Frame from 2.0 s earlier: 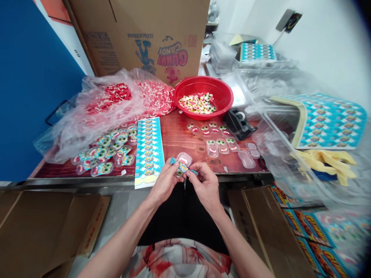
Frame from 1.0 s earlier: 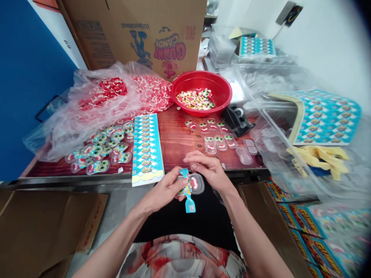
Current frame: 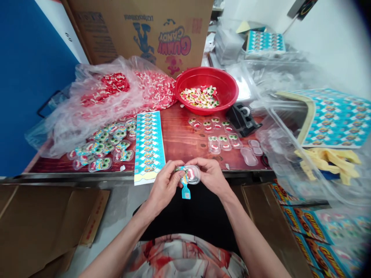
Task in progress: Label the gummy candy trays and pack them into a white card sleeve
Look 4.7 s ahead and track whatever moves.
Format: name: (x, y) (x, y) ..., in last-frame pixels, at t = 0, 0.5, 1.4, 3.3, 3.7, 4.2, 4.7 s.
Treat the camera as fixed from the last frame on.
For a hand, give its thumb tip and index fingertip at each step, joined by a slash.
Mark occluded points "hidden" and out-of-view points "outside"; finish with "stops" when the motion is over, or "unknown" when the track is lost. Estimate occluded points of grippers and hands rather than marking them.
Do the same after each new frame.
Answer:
clear gummy face candy tray: (190, 175) (185, 167) (176, 164) (143, 183) (154, 173) (158, 171) (143, 169)
blue candy label strip: (185, 179) (184, 172) (177, 170) (142, 185) (152, 171) (156, 170) (142, 168)
left hand: (185, 171)/(185, 166) (183, 163)/(180, 163) (176, 162)/(175, 164) unknown
right hand: (186, 170)/(184, 169) (184, 169)/(183, 167) (183, 168)/(183, 171) (145, 183)/(142, 185) (154, 170)/(158, 175) (158, 168)/(159, 172) (162, 165)/(165, 153)

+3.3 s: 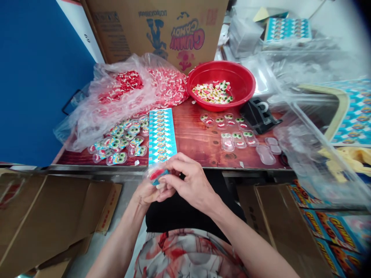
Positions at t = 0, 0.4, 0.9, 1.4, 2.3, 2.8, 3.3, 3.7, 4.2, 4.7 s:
clear gummy face candy tray: (159, 177) (168, 168) (172, 166) (157, 164) (134, 159) stops
blue and yellow label sheet: (162, 139) (162, 139) (162, 139) (162, 144) (180, 140) (183, 139) (184, 139) (183, 139) (167, 137) (166, 139)
blue candy label strip: (159, 178) (167, 166) (171, 166) (157, 163) (134, 159) stops
blue candy label strip: hidden hidden hidden (164, 166) hidden hidden hidden (185, 153) (263, 151) (255, 158)
right hand: (162, 176)/(160, 178) (170, 164)/(173, 170) (173, 163)/(173, 167) (176, 161)/(177, 149) (174, 164)/(169, 164) (182, 160)/(177, 164) (184, 160)/(181, 167) (189, 151)/(189, 153) (275, 154)/(280, 155) (281, 163)/(282, 163)

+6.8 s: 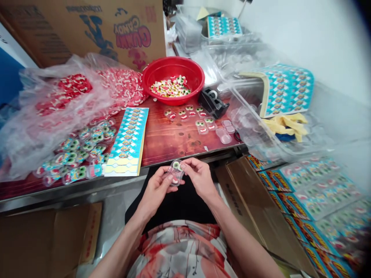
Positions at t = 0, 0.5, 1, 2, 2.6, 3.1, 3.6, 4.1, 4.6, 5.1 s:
clear gummy face candy tray: (176, 172) (175, 172) (181, 174) (179, 171) (172, 171) (171, 170) (162, 165) (161, 165) (163, 167) (153, 174)
blue candy label strip: (205, 187) (205, 187) (209, 185) (189, 175) (167, 172) (166, 171) (158, 167) (155, 166) (156, 168) (144, 180)
left hand: (176, 173)/(174, 170) (173, 172)/(167, 169) (180, 173)/(173, 171) (176, 172)/(172, 170) (167, 170)/(167, 170) (167, 169)/(165, 170) (154, 166)/(153, 165) (156, 162)/(154, 167) (168, 171)/(166, 167) (161, 172)/(157, 170)
right hand: (180, 165)/(180, 167) (210, 178)/(204, 176) (210, 183)/(207, 183) (193, 175)/(196, 181) (174, 172)/(176, 179) (173, 171)/(175, 178) (174, 170)/(179, 164) (169, 169)/(171, 172) (166, 170)/(167, 170) (153, 176)/(153, 155)

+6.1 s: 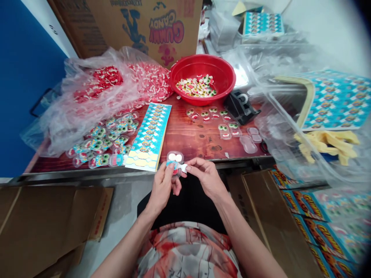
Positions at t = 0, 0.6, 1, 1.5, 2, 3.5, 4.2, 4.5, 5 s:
blue and yellow label sheet: (150, 136) (150, 136) (150, 136) (150, 136) (148, 137) (169, 144) (171, 142) (170, 141) (158, 134)
blue candy label strip: (146, 149) (146, 149) (146, 149) (146, 149) (144, 149) hidden hidden (169, 156) (186, 139)
left hand: (175, 164)/(178, 170) (173, 166)/(173, 169) (172, 160)/(177, 168) (175, 168)/(177, 172) (103, 135)/(98, 132) (165, 163)/(161, 160) (171, 161)/(172, 160) (171, 159)/(170, 158) (142, 149)/(139, 148)
right hand: (184, 167)/(186, 168) (177, 165)/(175, 165) (183, 163)/(184, 160) (173, 166)/(177, 169) (154, 156)/(156, 149) (166, 159)/(161, 161) (174, 158)/(169, 163) (172, 155)/(167, 158) (203, 136)/(201, 138)

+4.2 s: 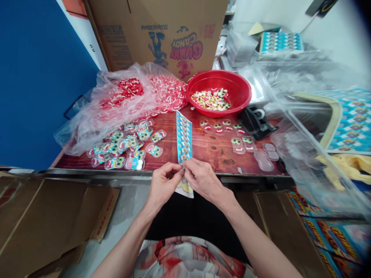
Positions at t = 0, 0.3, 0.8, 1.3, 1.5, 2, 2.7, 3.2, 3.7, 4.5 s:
clear gummy face candy tray: (238, 145) (238, 145) (238, 145) (238, 145) (237, 143) (230, 154) (215, 163) (214, 163) (217, 168) (197, 162)
blue and yellow label sheet: (184, 151) (183, 151) (171, 142) (161, 138) stops
blue candy label strip: hidden (182, 166) (200, 151) (278, 156) (269, 166) (250, 160) (215, 162) (213, 164) (215, 167) (195, 163)
left hand: (184, 172)/(185, 171) (184, 170)/(183, 168) (155, 156)/(153, 155) (227, 146)/(219, 145) (246, 144)/(234, 141) (234, 158)/(230, 154) (220, 167)/(216, 161) (219, 159)/(213, 161) (226, 166)/(222, 171) (200, 162)/(202, 160)
right hand: (187, 168)/(182, 173) (186, 166)/(180, 168) (218, 149)/(216, 151) (302, 175)/(290, 168) (290, 175)/(283, 175) (268, 169)/(267, 167) (227, 170)/(225, 168) (224, 169)/(223, 167) (218, 171)/(228, 149) (201, 162)/(203, 167)

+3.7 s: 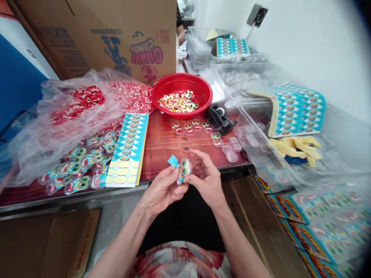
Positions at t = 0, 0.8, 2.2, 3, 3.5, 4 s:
clear gummy face candy tray: (183, 171) (165, 168) (120, 158) hidden hidden hidden
blue and yellow label sheet: (128, 149) (128, 149) (128, 149) (136, 151) (147, 156) (142, 158)
blue candy label strip: (179, 171) (161, 171) (117, 160) hidden hidden hidden
left hand: (184, 170)/(185, 174) (163, 169)/(169, 166) (115, 161)/(121, 160) (129, 160)/(127, 159) (145, 171)/(145, 166) (149, 172)/(155, 171)
right hand: (182, 175)/(189, 152) (165, 169)/(170, 173) (163, 173)/(162, 172) (146, 172)/(144, 164) (149, 165)/(140, 165) (156, 169)/(151, 176)

